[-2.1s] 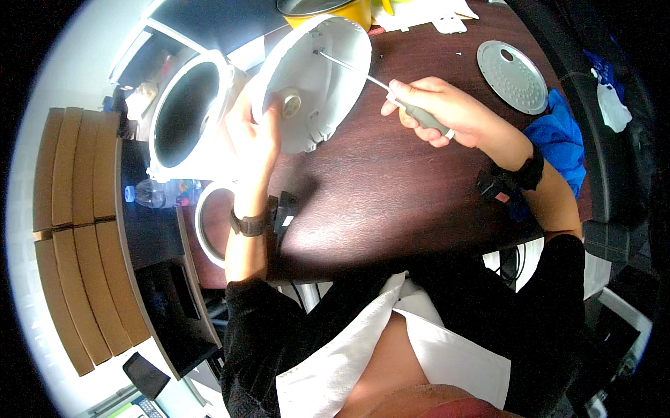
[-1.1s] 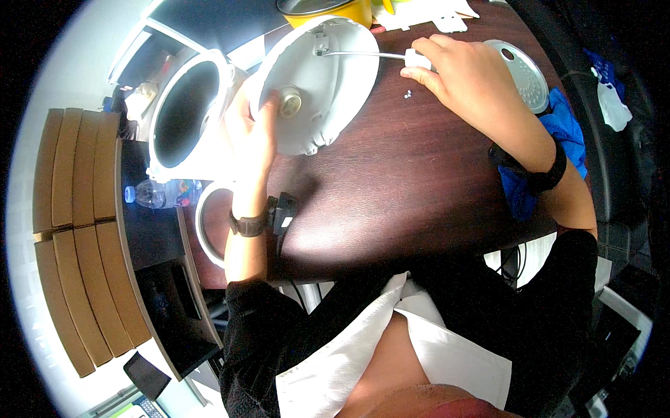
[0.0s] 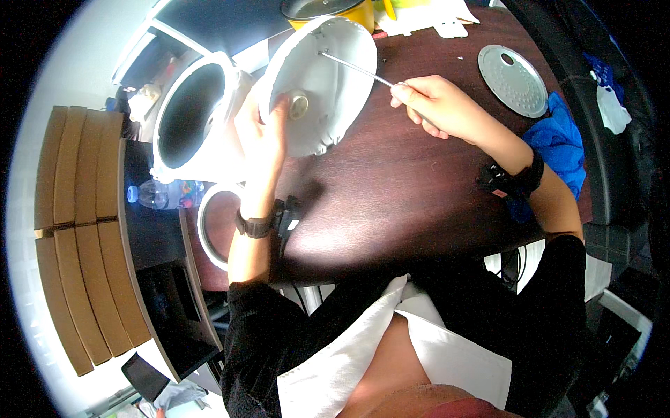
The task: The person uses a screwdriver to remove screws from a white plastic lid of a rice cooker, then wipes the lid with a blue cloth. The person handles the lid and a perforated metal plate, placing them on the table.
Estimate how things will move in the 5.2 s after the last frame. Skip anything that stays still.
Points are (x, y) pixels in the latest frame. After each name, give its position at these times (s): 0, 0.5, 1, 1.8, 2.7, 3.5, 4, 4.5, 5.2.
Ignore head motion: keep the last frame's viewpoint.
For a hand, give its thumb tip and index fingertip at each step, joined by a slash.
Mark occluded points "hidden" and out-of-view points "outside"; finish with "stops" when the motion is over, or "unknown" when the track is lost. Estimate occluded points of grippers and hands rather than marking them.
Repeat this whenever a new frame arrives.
white plastic rice cooker lid: (318, 86) (315, 84) (325, 88) (320, 90) (329, 88) (324, 85) (344, 87) (339, 93) (328, 77)
screwdriver with white and grey handle: (396, 88) (382, 92) (415, 74) (399, 90) (419, 71) (403, 85) (415, 33) (402, 29) (399, 92)
left hand: (281, 101)/(277, 79) (280, 98)/(276, 78) (280, 99)/(279, 78) (280, 102)/(278, 79) (288, 84)/(286, 75) (278, 87)/(279, 78) (273, 100)/(283, 78) (300, 95)/(300, 62) (284, 77)/(279, 54)
right hand: (393, 87)/(397, 108) (385, 88)/(383, 116) (414, 86)/(436, 77) (398, 86)/(400, 113) (417, 85)/(439, 75) (400, 88)/(408, 103) (394, 47)/(391, 36) (383, 42)/(382, 31) (404, 105)/(404, 88)

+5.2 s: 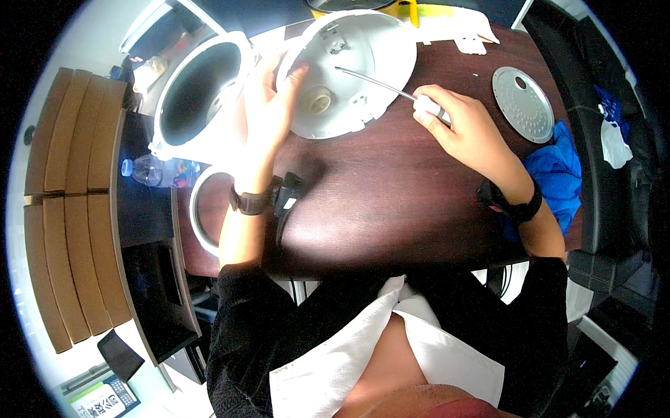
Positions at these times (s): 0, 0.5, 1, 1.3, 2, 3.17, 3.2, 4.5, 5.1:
white plastic rice cooker lid: (347, 74) (353, 79) (347, 86) (351, 87) (353, 87) (351, 87) (351, 87) (347, 86) (344, 86)
screwdriver with white and grey handle: (415, 99) (418, 103) (415, 118) (415, 116) (420, 116) (390, 139) (390, 140) (430, 89) (413, 102)
left hand: (302, 67)/(300, 43) (305, 96)/(313, 65) (297, 107)/(303, 72) (301, 109)/(308, 78) (302, 116)/(313, 83) (302, 118)/(312, 79) (302, 118)/(312, 79) (298, 110)/(307, 79) (300, 110)/(307, 77)
right hand: (418, 114)/(419, 97) (421, 118)/(423, 103) (416, 133)/(422, 117) (416, 134)/(422, 116) (420, 133)/(424, 112) (391, 152)/(378, 148) (391, 152)/(377, 148) (428, 104)/(435, 81) (411, 114)/(415, 100)

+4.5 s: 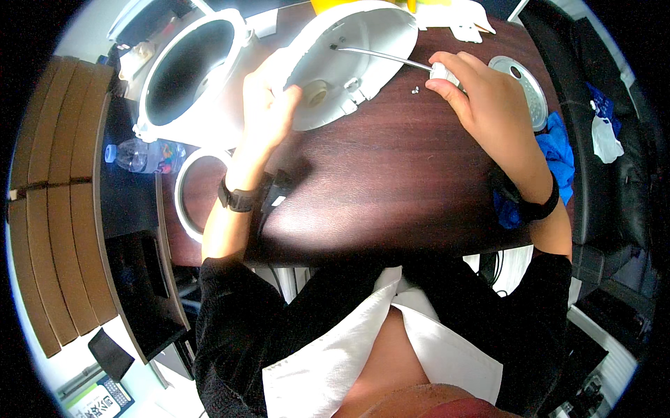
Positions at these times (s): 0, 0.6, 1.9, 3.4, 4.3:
screwdriver with white and grey handle: (431, 69) (412, 83) (415, 84) (429, 73) (432, 53)
right hand: (429, 84)/(437, 62) (410, 94)/(413, 81) (409, 95)/(434, 98) (423, 89)/(453, 82) (431, 68)/(449, 51)

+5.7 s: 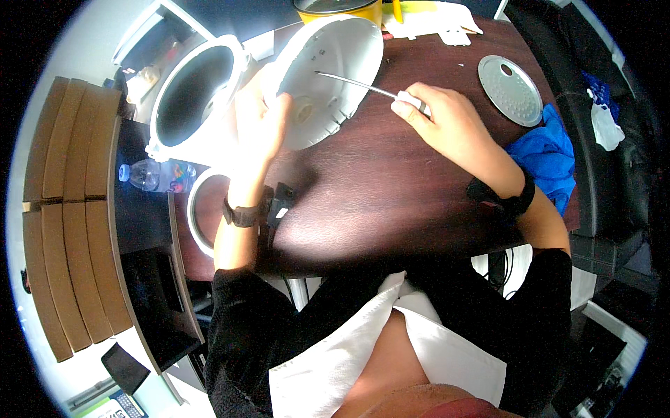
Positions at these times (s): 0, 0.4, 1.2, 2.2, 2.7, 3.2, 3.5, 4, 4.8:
screwdriver with white and grey handle: (397, 97) (405, 74) (404, 66) (385, 99) (396, 56) (396, 64) (391, 76) (383, 93) (396, 78)
right hand: (395, 107)/(412, 106) (406, 88)/(423, 78) (405, 79)/(412, 60) (383, 104)/(388, 118) (399, 71)/(411, 48) (394, 76)/(410, 68) (388, 85)/(398, 84) (380, 99)/(387, 111) (394, 91)/(408, 83)

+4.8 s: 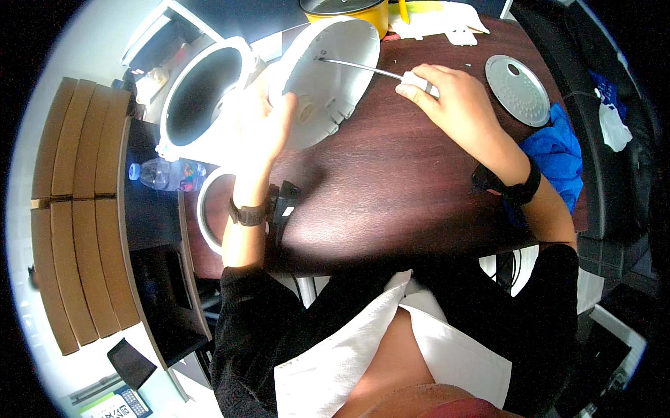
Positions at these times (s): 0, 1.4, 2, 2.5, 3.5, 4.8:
screwdriver with white and grey handle: (403, 78) (402, 60) (403, 60) (401, 59) (403, 57) (420, 71)
left hand: (288, 94)/(292, 70) (284, 95)/(288, 68) (286, 93)/(289, 67) (286, 93)/(290, 66) (289, 97)/(294, 72) (274, 93)/(273, 69)
right hand: (401, 91)/(416, 83) (405, 76)/(419, 54) (404, 77)/(416, 51) (404, 75)/(413, 48) (403, 70)/(409, 52) (419, 80)/(426, 72)

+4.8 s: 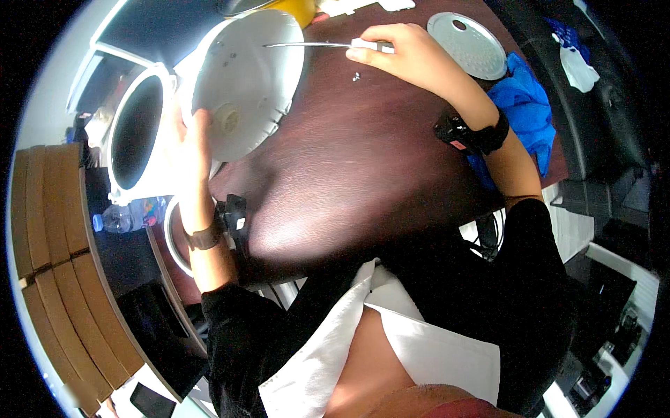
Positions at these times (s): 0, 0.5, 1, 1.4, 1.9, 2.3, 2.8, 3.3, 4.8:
white plastic rice cooker lid: (245, 85) (247, 87) (246, 85) (244, 85) (245, 86) (242, 87) (250, 83) (258, 84) (259, 86)
screwdriver with white and grey handle: (351, 46) (335, 51) (346, 33) (339, 30) (342, 38) (330, 73) (346, 67) (355, 67) (358, 59)
left hand: (200, 112)/(195, 87) (211, 109)/(209, 82) (216, 105)/(213, 82) (215, 104)/(214, 79) (219, 109)/(215, 80) (218, 108)/(214, 82) (212, 111)/(208, 76) (213, 109)/(215, 80) (217, 106)/(221, 82)
right hand: (350, 57)/(359, 46) (338, 62)/(352, 42) (348, 49)/(364, 24) (344, 45)/(358, 20) (342, 50)/(365, 39) (330, 75)/(343, 96) (341, 81)/(374, 81) (351, 85)/(382, 76) (359, 79)/(390, 60)

